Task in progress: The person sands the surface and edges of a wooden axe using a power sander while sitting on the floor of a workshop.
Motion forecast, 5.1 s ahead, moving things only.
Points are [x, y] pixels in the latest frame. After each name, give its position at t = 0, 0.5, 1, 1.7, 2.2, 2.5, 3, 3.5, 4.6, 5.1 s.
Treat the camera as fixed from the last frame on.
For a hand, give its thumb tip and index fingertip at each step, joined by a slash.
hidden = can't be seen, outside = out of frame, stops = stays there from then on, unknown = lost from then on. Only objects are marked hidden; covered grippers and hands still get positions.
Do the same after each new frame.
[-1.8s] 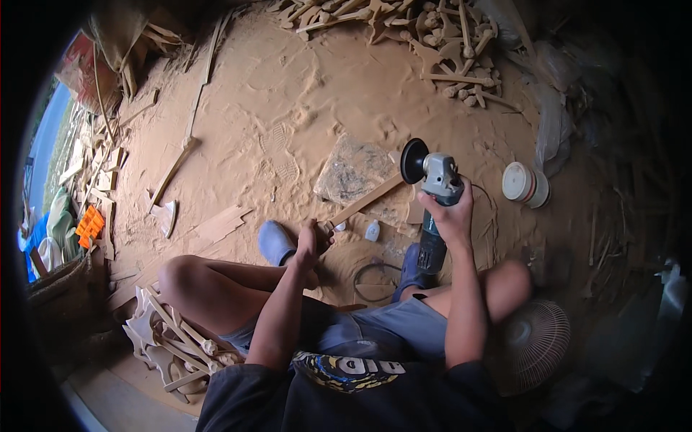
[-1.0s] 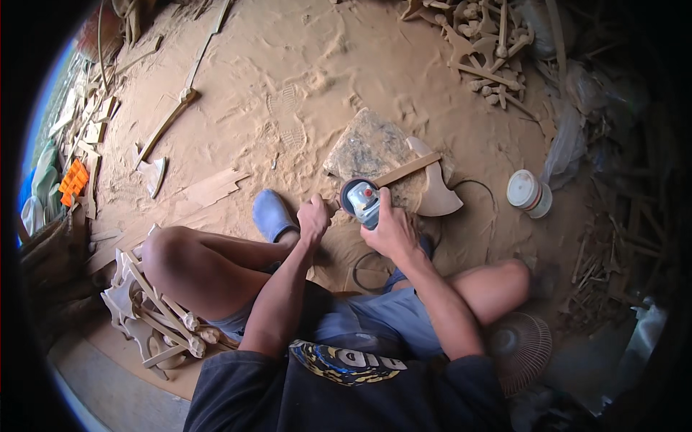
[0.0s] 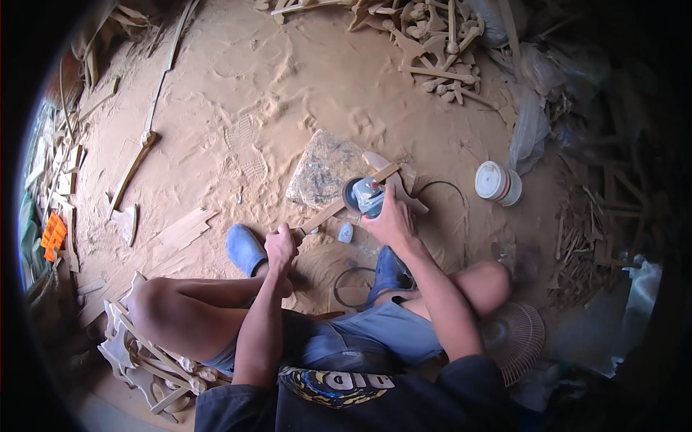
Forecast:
wooden axe: [337, 206] [355, 192] [344, 199] [353, 194] [369, 194] [346, 219] stops
power sander (angle grinder): [370, 199] [411, 175] [390, 189] [433, 174] [493, 210] [422, 213] [391, 214] [390, 208] [390, 216] [393, 195]
left hand: [284, 224]/[295, 238] [281, 224]/[292, 238] [279, 226]/[291, 241] [285, 224]/[295, 242] [359, 249]/[355, 257] [350, 269]/[355, 275] [350, 273]/[352, 282] [356, 276]/[353, 284] stops
right hand: [367, 216]/[389, 187] [401, 183]/[431, 167] [387, 206]/[410, 182] [424, 181]/[453, 171] [479, 214]/[507, 211] [408, 229]/[446, 204] [380, 234]/[413, 200] [378, 227]/[410, 197] [381, 238]/[411, 202] [381, 211]/[415, 180]

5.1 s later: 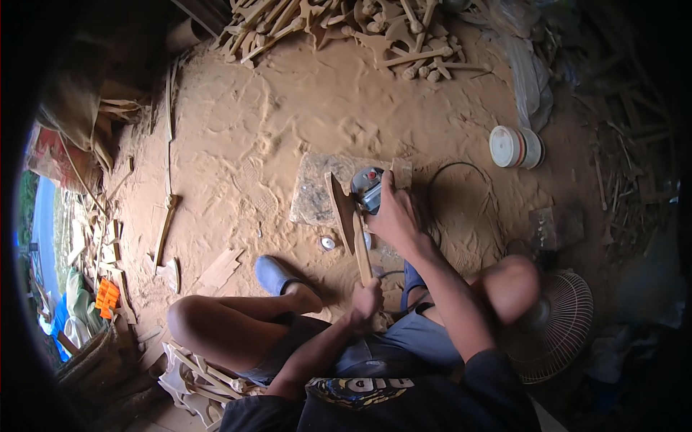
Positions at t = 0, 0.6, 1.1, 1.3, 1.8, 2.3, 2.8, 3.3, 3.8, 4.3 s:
wooden axe: [357, 228] [341, 213] [347, 200] [346, 197] [344, 194] [346, 194] [351, 198] [352, 202] [335, 213] [338, 217]
power sander (angle grinder): [372, 192] [422, 180] [405, 190] [388, 197] [377, 200] [383, 198] [382, 203] [389, 200] [387, 214] [376, 223]
left hand: [376, 279]/[375, 287] [328, 217]/[324, 208] [354, 204]/[340, 199] [351, 203]/[335, 201] [348, 199]/[336, 197] [351, 201]/[337, 199] [353, 208]/[341, 204] [359, 217]/[347, 202] [328, 193]/[328, 190] [331, 202]/[330, 201]
right hand: [365, 211]/[390, 169] [416, 197]/[445, 164] [396, 209]/[425, 172] [384, 216]/[408, 177] [372, 221]/[395, 179] [380, 218]/[400, 176] [380, 222]/[398, 179] [387, 223]/[406, 179] [385, 234]/[403, 193] [379, 243]/[392, 199]

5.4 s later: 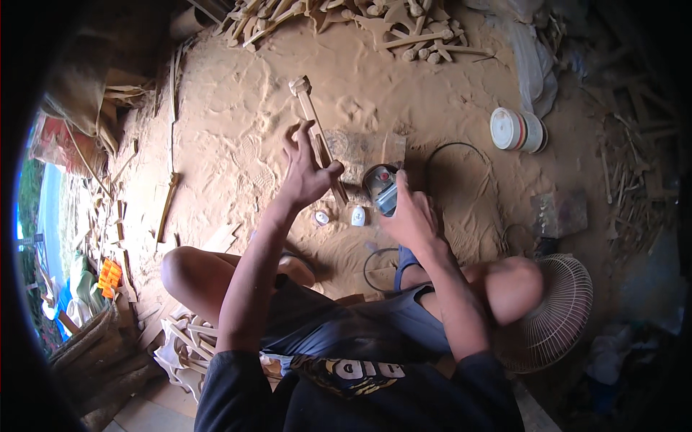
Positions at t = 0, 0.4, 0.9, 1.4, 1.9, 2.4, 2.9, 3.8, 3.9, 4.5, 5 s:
wooden axe: [322, 149] [344, 165] [350, 155] [351, 154] [353, 170] [347, 166] [371, 171] [306, 162] [303, 162] [298, 161] [305, 164]
power sander (angle grinder): [385, 191] [386, 181] [364, 185] [357, 187] [410, 170] [384, 169] [440, 165] [352, 176] [345, 174] [333, 165] [336, 165]
left hand: [331, 161]/[323, 143] [314, 155]/[319, 151] [329, 160]/[334, 154] [328, 158]/[333, 154] [335, 162]/[333, 157] [342, 159]/[334, 161] [345, 150]/[334, 157] [282, 135]/[279, 148] [280, 135]/[278, 147] [281, 137]/[278, 149] [293, 140]/[289, 150]
right hand: [385, 216]/[402, 173] [385, 202]/[405, 163] [358, 207]/[377, 170] [354, 210]/[374, 171] [398, 181]/[421, 158] [381, 185]/[403, 155] [427, 178]/[451, 159] [354, 198]/[364, 157] [350, 196]/[356, 155] [340, 185]/[342, 143] [344, 186]/[347, 144]

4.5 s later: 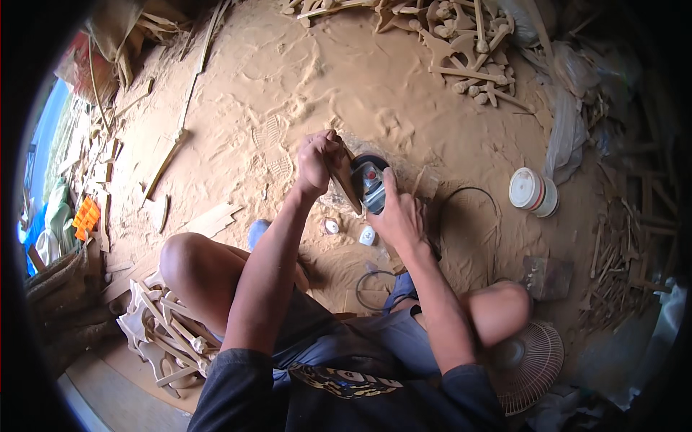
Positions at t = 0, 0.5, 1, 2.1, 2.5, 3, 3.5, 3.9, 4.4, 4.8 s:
wooden axe: [343, 175] [350, 182] [350, 183] [344, 169] [332, 168] [344, 168] [340, 170] [338, 175] [353, 162] [364, 174]
power sander (angle grinder): [373, 188] [377, 190] [378, 191] [398, 196] [386, 192] [412, 195] [444, 201] [523, 234] [455, 245] [420, 241]
left hand: [333, 143]/[325, 154] [345, 151]/[337, 161] [344, 150]/[333, 157] [291, 147]/[305, 151] [275, 144]/[290, 150] [270, 147]/[284, 150] [258, 148]/[280, 139] [296, 166]/[312, 163] [345, 137]/[335, 133] [354, 143]/[337, 141]
right hand: [374, 210]/[389, 168] [379, 213]/[396, 172] [375, 212]/[395, 173] [384, 211]/[419, 189] [372, 211]/[412, 192] [392, 204]/[431, 199] [424, 200]/[461, 196] [515, 226]/[526, 226] [440, 247]/[469, 243] [401, 244]/[436, 236]

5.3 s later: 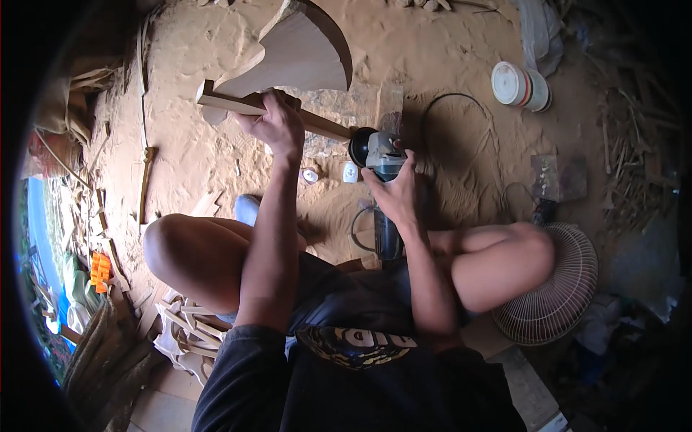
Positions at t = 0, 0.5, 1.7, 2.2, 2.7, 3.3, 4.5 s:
wooden axe: [294, 108] [305, 109] [312, 104] [314, 104] [313, 103] [307, 117] [263, 115]
left hand: [267, 86]/[251, 91] [277, 81]/[257, 86] [282, 76]/[270, 70] [287, 74]/[288, 76] [293, 78]/[286, 88] [282, 79]/[290, 95] [259, 101]/[263, 109]

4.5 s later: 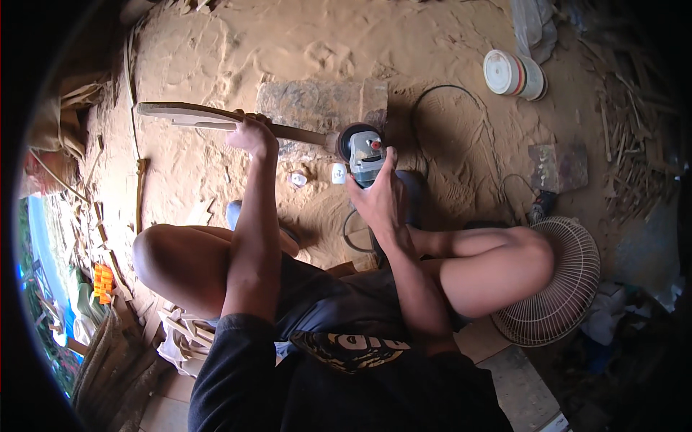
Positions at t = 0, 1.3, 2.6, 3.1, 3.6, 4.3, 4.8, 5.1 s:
power sander (angle grinder): [367, 160] [378, 157] [399, 155] [377, 155] [370, 155] [390, 154] [367, 160] [366, 158]
left hand: [238, 109]/[242, 117] [241, 121]/[235, 124] [237, 112]/[245, 118] [243, 112]/[242, 128] [248, 111]/[243, 127] [225, 102]/[231, 107] [234, 109]/[239, 115] [232, 104]/[230, 111]
right hand: [352, 177]/[392, 148] [358, 176]/[403, 148] [373, 166]/[417, 149] [358, 169]/[402, 146] [349, 170]/[395, 146] [366, 166]/[411, 149] [354, 177]/[395, 149] [347, 176]/[387, 144]

